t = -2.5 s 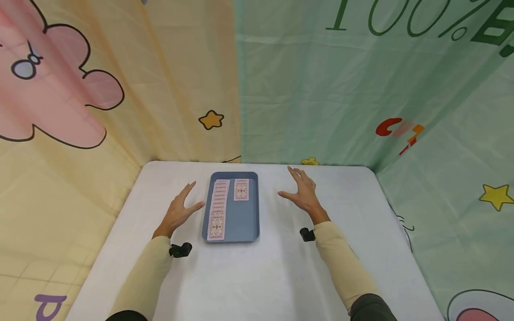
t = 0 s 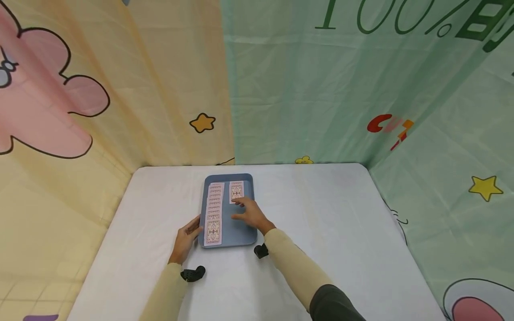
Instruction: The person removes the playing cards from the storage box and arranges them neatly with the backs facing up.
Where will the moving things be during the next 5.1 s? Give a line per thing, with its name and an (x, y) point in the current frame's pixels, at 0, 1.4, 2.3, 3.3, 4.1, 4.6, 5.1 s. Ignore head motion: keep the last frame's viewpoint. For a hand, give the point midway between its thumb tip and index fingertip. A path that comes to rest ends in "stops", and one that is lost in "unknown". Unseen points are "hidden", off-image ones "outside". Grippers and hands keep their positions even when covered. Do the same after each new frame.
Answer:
pink-backed playing card: (213, 232) (213, 232) (212, 234) (215, 232) (217, 226) (230, 217) (237, 211)
right hand: (228, 210) (214, 221) (213, 227) (214, 226) (219, 217) (231, 207) (239, 201)

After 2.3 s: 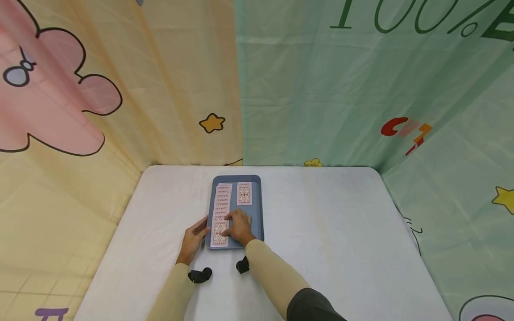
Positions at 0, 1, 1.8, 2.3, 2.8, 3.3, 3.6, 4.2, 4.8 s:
pink-backed playing card: (219, 235) (222, 233) (224, 228) (237, 219) (245, 212) (252, 206) (260, 200) (275, 193) (278, 191)
right hand: (220, 228) (221, 227) (226, 218) (238, 208) (246, 202) (254, 195) (263, 191) (278, 182) (281, 183)

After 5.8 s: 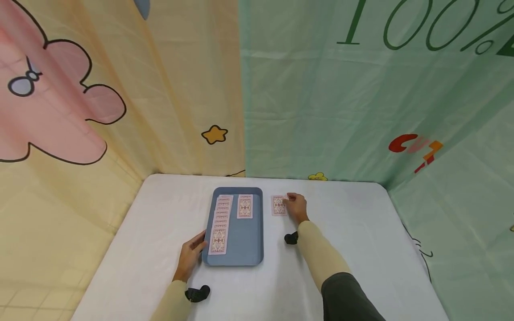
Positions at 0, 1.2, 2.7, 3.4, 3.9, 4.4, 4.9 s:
right hand: (283, 198) (256, 209) (228, 223) (220, 230) (218, 235) stops

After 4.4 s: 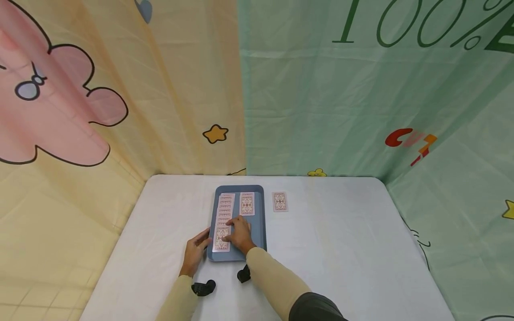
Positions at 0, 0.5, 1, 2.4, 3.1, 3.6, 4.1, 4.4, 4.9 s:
pink-backed playing card: (222, 239) (222, 239) (225, 239) (240, 226) (252, 216) (263, 210) (273, 206) (280, 203) (289, 201)
right hand: (221, 233) (222, 233) (225, 232) (240, 216) (253, 207) (264, 199) (273, 196) (281, 194) (291, 190)

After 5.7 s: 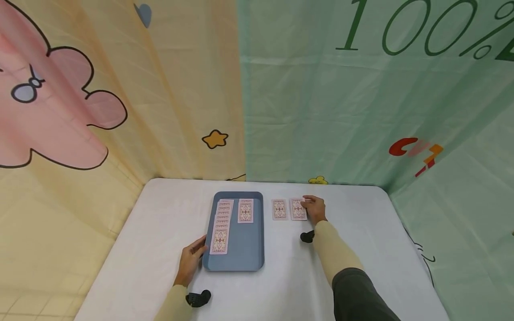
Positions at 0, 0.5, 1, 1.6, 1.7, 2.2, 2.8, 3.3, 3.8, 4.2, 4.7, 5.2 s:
right hand: (300, 202) (301, 200) (303, 201) (291, 204) (288, 205) (272, 210) (256, 217) (244, 218) (236, 219) (230, 222) (229, 227) (220, 231)

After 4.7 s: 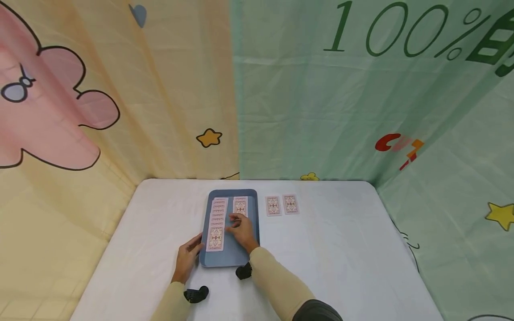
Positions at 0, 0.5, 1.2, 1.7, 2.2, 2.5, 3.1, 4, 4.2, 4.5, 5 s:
pink-backed playing card: (215, 238) (215, 238) (215, 240) (216, 241) (217, 242) (218, 243) (222, 239) (241, 232) (244, 230) (250, 227) (260, 222)
right hand: (224, 224) (216, 228) (215, 232) (215, 235) (215, 237) (218, 234) (222, 230) (241, 221) (244, 219) (248, 216) (259, 210)

